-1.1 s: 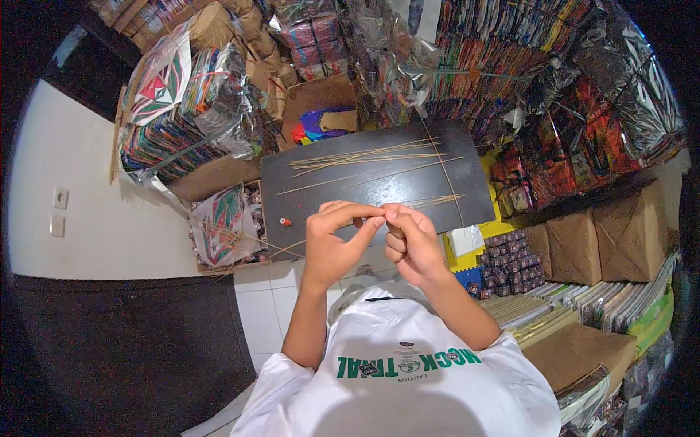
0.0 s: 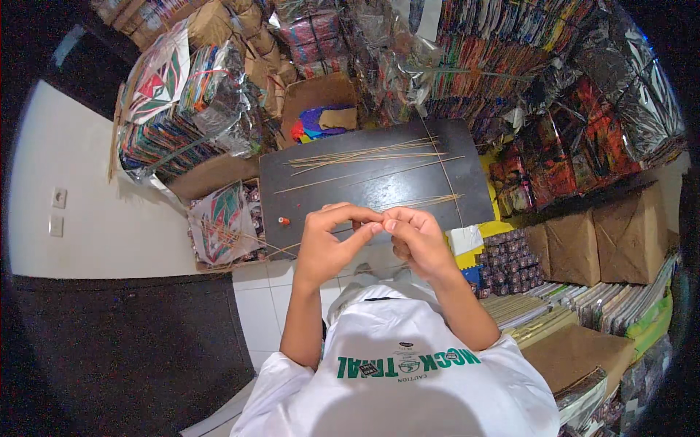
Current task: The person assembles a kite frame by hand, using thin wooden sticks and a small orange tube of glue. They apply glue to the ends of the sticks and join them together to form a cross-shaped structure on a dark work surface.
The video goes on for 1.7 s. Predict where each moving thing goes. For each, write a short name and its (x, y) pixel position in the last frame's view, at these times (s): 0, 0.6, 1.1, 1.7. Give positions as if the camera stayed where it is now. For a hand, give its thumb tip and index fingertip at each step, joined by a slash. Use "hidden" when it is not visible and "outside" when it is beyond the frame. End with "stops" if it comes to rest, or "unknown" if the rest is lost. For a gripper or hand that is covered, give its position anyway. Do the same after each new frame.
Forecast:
thin wooden stick kite frame: (287, 252) (279, 255) (285, 279) (282, 282)
thin white thread: (383, 220) (379, 217) (378, 194) (351, 211)
left hand: (377, 230)/(378, 220) (366, 221)/(365, 214) (313, 197)/(313, 191) (275, 176)/(277, 171)
right hand: (386, 221)/(380, 224) (390, 224)/(386, 226) (441, 199)/(439, 198) (431, 239)/(422, 233)

